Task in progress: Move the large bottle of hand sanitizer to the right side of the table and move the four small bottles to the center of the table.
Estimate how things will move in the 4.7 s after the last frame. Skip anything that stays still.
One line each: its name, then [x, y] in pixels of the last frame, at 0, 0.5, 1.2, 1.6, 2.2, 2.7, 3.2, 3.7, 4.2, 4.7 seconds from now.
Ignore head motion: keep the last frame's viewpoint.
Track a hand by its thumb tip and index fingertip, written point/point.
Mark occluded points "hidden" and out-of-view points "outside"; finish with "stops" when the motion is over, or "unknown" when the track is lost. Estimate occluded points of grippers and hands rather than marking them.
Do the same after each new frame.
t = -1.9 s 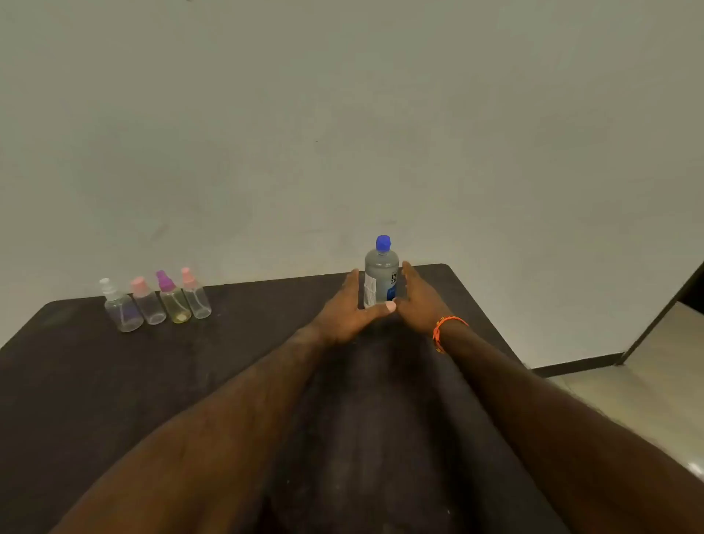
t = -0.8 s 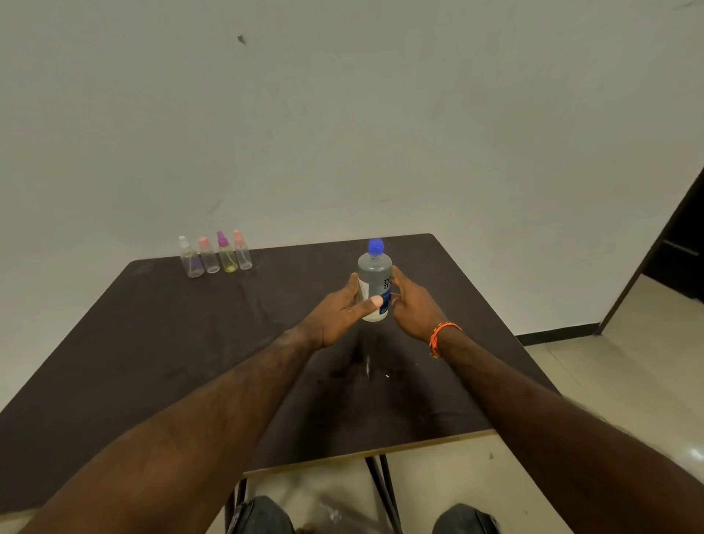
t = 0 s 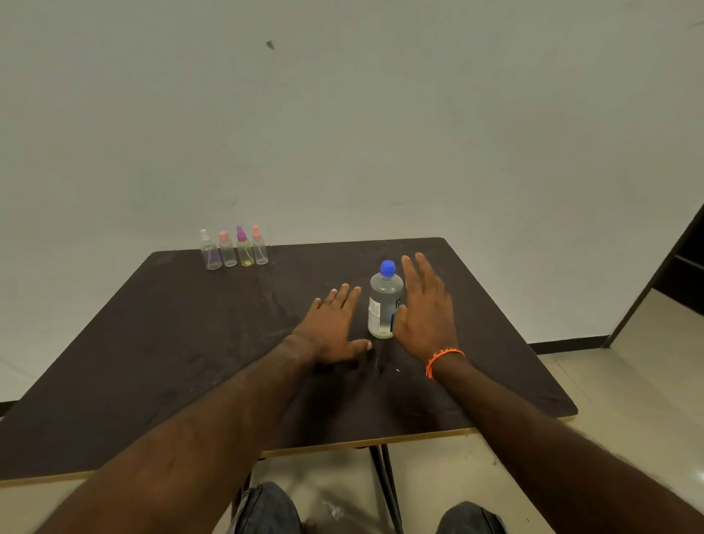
small slim clear spray bottle: [260, 252] [260, 252] [260, 252] [250, 254] [252, 280] [240, 318] stops
pink spray nozzle with tube: [256, 232] [256, 232] [256, 232] [246, 241] [247, 262] [236, 298] [246, 295] [239, 294] stops
small yellowish spray bottle: [245, 253] [245, 253] [245, 253] [236, 255] [236, 280] [222, 319] stops
purple spray nozzle with tube: [241, 235] [241, 235] [241, 235] [230, 236] [230, 257] [215, 294] stops
small clear bottle with flat pink cap: [228, 250] [228, 250] [228, 250] [227, 242] [220, 276] [203, 320] stops
small clear bottle with white sprayer: [210, 252] [210, 252] [210, 252] [218, 253] [205, 279] [184, 326] stops
left hand: [368, 341]/[353, 282] [257, 289]/[228, 243] [222, 266]/[197, 241] [228, 262]/[229, 249] [219, 291]/[220, 280] [205, 333]/[202, 319] [211, 344]/[193, 313] [195, 344]/[135, 298] [265, 339]/[221, 279] [375, 340]/[342, 290]
right hand: [399, 310]/[402, 259] [278, 292]/[289, 244] [248, 267]/[264, 232] [238, 262]/[240, 246] [239, 288]/[241, 280] [224, 328]/[227, 313] [234, 334]/[244, 294] [244, 342]/[266, 285] [304, 337]/[300, 299] [410, 316]/[408, 320]

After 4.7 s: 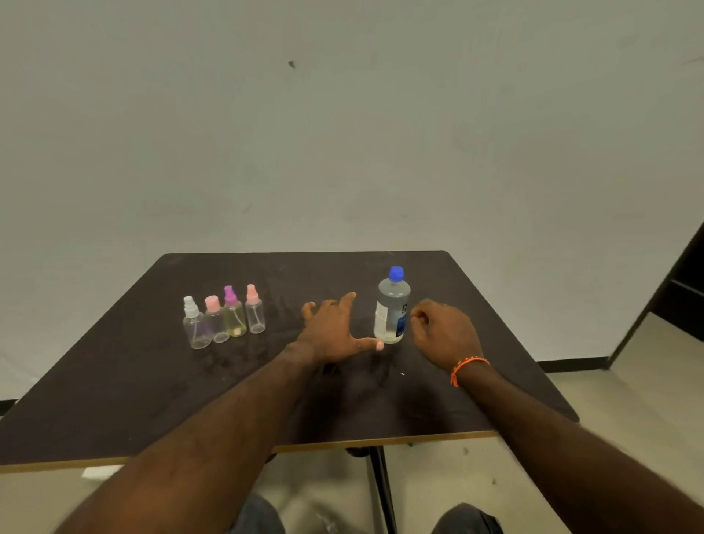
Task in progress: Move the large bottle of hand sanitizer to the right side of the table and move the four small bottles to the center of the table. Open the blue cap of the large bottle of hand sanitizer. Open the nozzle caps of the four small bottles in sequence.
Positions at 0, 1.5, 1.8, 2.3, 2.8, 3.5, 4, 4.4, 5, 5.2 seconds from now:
blue bottle cap: [396, 273] [396, 274] [398, 272] [394, 271] [444, 302] [450, 332] stops
left hand: [383, 342]/[351, 293] [406, 300]/[390, 284] [405, 300]/[390, 284] [405, 301]/[390, 285] [405, 303]/[390, 283] [403, 302]/[388, 278] [405, 295]/[391, 270] [352, 307]/[331, 272] [251, 341]/[250, 308] [248, 346]/[247, 309]
right hand: [417, 318]/[415, 323] [397, 282]/[386, 268] [392, 274]/[385, 263] [395, 273]/[379, 265] [435, 306]/[438, 285] [439, 338]/[447, 312] [423, 325]/[417, 301] [400, 333]/[390, 319] [270, 324]/[273, 283] [257, 325]/[261, 282]

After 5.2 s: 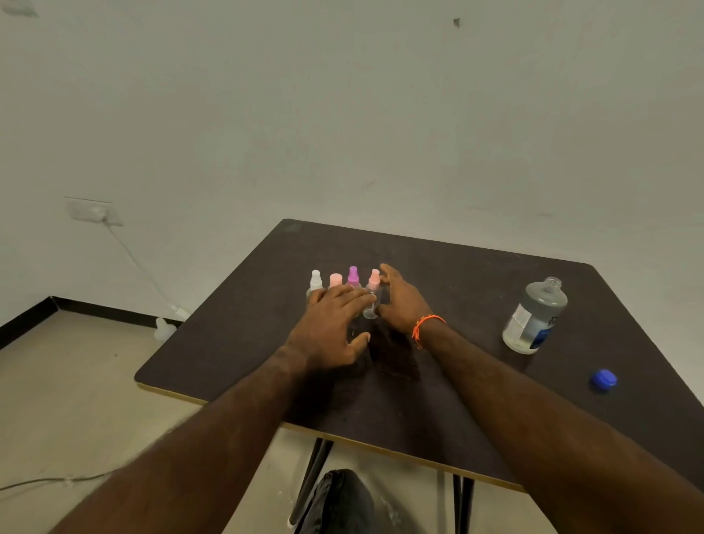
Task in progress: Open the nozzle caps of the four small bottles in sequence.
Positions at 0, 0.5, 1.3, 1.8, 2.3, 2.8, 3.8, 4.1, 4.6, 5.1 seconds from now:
small slim clear spray bottle: [372, 304] [398, 320] [438, 352] stops
pink spray nozzle with tube: [374, 279] [399, 294] [448, 324] [448, 326] [447, 325] [448, 322] [452, 319] [503, 306] [589, 380] [579, 384]
left hand: [368, 335]/[371, 295] [392, 339]/[381, 279] [445, 356]/[434, 337] [444, 354]/[435, 330] [444, 354]/[435, 331] [445, 355]/[435, 333] [445, 355]/[434, 332] [445, 355]/[435, 326] [444, 355]/[437, 333] [444, 357]/[437, 335]
right hand: [374, 312]/[383, 268] [401, 317]/[412, 276] [440, 328]/[451, 324] [449, 333]/[442, 314] [436, 333]/[434, 308] [437, 326]/[446, 314] [445, 323]/[449, 320] [498, 309]/[504, 308] [576, 372]/[594, 377] [558, 377]/[591, 378]

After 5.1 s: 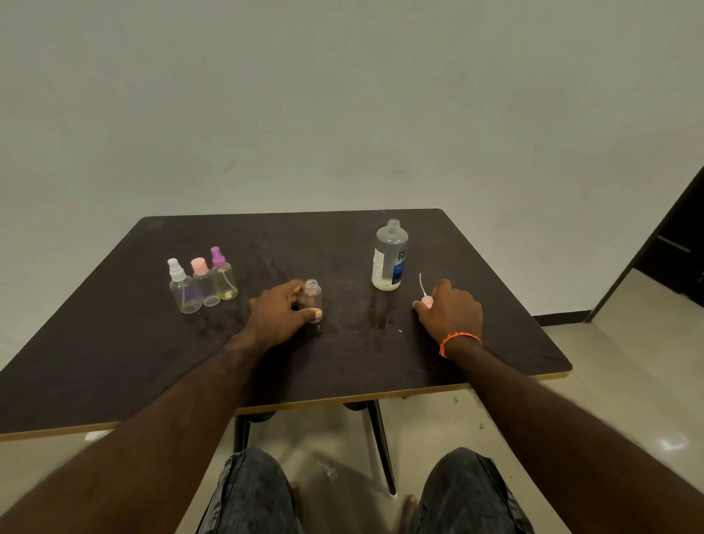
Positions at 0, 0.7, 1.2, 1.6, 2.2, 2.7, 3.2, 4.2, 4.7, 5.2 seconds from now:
small slim clear spray bottle: [313, 304] [314, 304] [313, 303] [313, 303] [313, 303] [313, 303] [314, 304] [311, 264] stops
left hand: [319, 310]/[310, 292] [321, 312]/[311, 296] [320, 310]/[310, 289] [320, 311]/[311, 287] [320, 310]/[311, 289] [320, 310]/[311, 288] [320, 308]/[311, 290] [310, 278]/[294, 243] [229, 245]/[207, 220] [229, 260]/[221, 260]
right hand: [413, 300]/[437, 294] [423, 300]/[442, 296] [420, 300]/[444, 295] [419, 300]/[444, 297] [421, 299]/[446, 291] [414, 297]/[441, 290] [400, 292]/[417, 282] [322, 268]/[324, 249] [262, 281]/[260, 260] [231, 279]/[236, 246]

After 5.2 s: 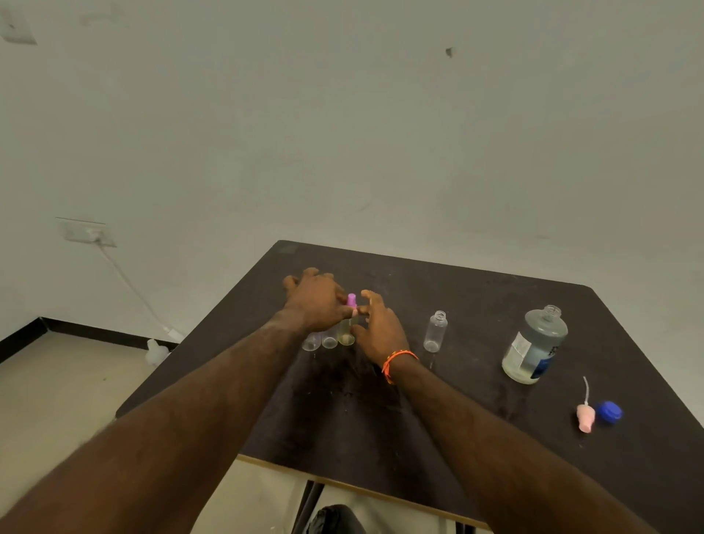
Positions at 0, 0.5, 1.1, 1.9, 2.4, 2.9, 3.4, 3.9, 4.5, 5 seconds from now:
small yellowish spray bottle: [348, 329] [435, 377] [463, 390] [462, 392] [462, 389] [460, 390] [461, 391] stops
purple spray nozzle with tube: [351, 302] [436, 342] [468, 357] [471, 358] [470, 358] [469, 353] [480, 344] [566, 320] [542, 397] [544, 393]
left hand: [358, 309]/[348, 305] [439, 353]/[431, 347] [464, 381]/[459, 357] [463, 379]/[460, 367] stops
right hand: [355, 328]/[365, 294] [433, 367]/[452, 327] [484, 383]/[486, 348] [462, 360]/[474, 366] [464, 365]/[463, 349] [460, 359]/[469, 344] [473, 353]/[469, 336] [558, 328]/[558, 309] [548, 403]/[537, 394] [554, 406]/[539, 387]

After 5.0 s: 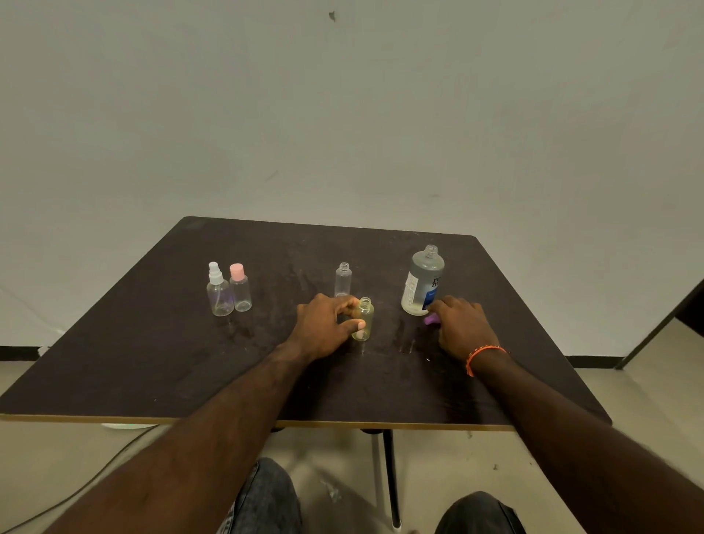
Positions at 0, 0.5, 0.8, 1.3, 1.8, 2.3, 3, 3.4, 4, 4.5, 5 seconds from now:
small yellowish spray bottle: [363, 320] [359, 321] [336, 307] [318, 281] stops
small clear bottle with flat pink cap: [240, 288] [240, 288] [240, 288] [240, 288] [240, 288] [242, 289] [342, 322] [350, 326] stops
left hand: [361, 318]/[359, 309] [359, 320]/[353, 307] [334, 305]/[330, 292] [313, 282]/[313, 271] [294, 266]/[294, 233] [242, 279]/[234, 274] [352, 307]/[339, 309] [355, 319]/[352, 312] [355, 329]/[351, 321] stops
right hand: [438, 327]/[427, 315] [399, 325]/[394, 310] [344, 311]/[345, 292] [324, 295]/[316, 285] [326, 301]/[320, 286] [275, 319]/[268, 300] [367, 302]/[362, 289] [349, 307]/[350, 300] [343, 312]/[352, 296] [347, 308]/[359, 304] [349, 307]/[349, 302]

